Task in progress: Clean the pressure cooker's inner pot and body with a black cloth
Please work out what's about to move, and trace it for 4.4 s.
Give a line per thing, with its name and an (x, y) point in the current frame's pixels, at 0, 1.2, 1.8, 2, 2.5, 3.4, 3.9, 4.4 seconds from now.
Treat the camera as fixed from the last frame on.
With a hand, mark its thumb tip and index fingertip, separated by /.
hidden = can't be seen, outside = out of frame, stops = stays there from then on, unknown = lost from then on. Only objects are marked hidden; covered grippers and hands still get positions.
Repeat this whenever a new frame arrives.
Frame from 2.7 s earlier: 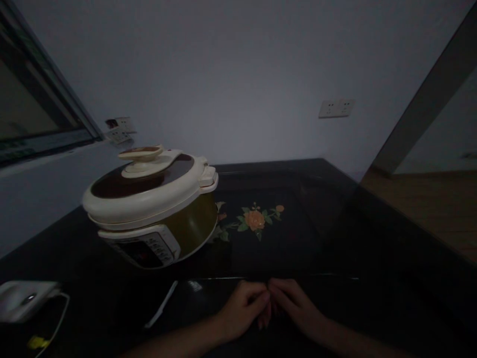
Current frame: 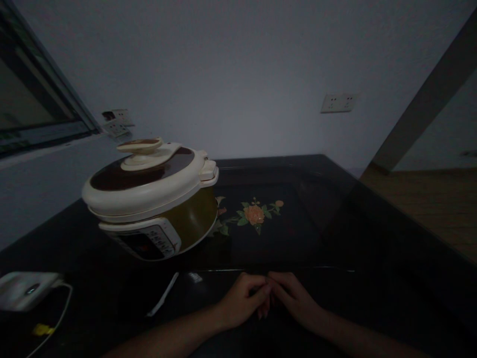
left hand: (273, 285)/(268, 306) (272, 285)/(268, 306) (273, 285)/(268, 307) (273, 285)/(269, 307) (273, 286)/(268, 307) (273, 285)/(268, 307) (273, 284)/(267, 305) (224, 267)/(229, 292)
right hand: (265, 281)/(272, 303) (265, 281)/(272, 301) (265, 281)/(273, 302) (265, 281)/(273, 303) (265, 281)/(273, 303) (265, 281)/(274, 302) (265, 280)/(273, 299) (265, 255)/(273, 276)

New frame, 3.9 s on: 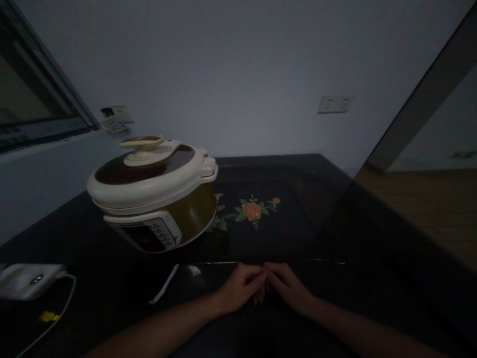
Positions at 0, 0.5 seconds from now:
left hand: (268, 273)/(263, 293) (223, 253)/(228, 277)
right hand: (261, 270)/(268, 288) (261, 246)/(268, 266)

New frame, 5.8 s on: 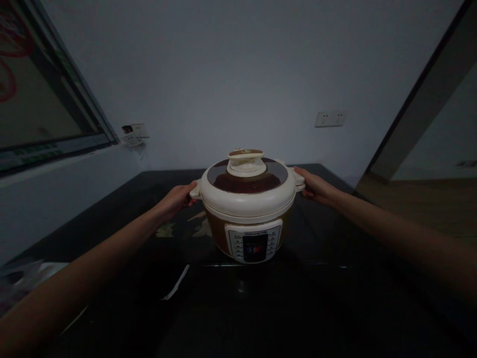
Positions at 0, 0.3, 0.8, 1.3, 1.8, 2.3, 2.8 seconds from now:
black cloth with white edge: (160, 282) (160, 282) (158, 285) (157, 282) (222, 296) (265, 308) (261, 303)
left hand: (197, 182)/(197, 196) (183, 214)/(182, 223) (151, 272)/(156, 264) (153, 270)/(154, 265) (206, 286)/(204, 274) (245, 297)/(246, 285) (220, 304)/(228, 301)
right hand: (293, 166)/(291, 181) (312, 182)/(302, 197) (196, 296)/(191, 282) (179, 277)/(183, 264) (238, 288)/(244, 277) (281, 292)/(282, 282) (298, 270)/(294, 273)

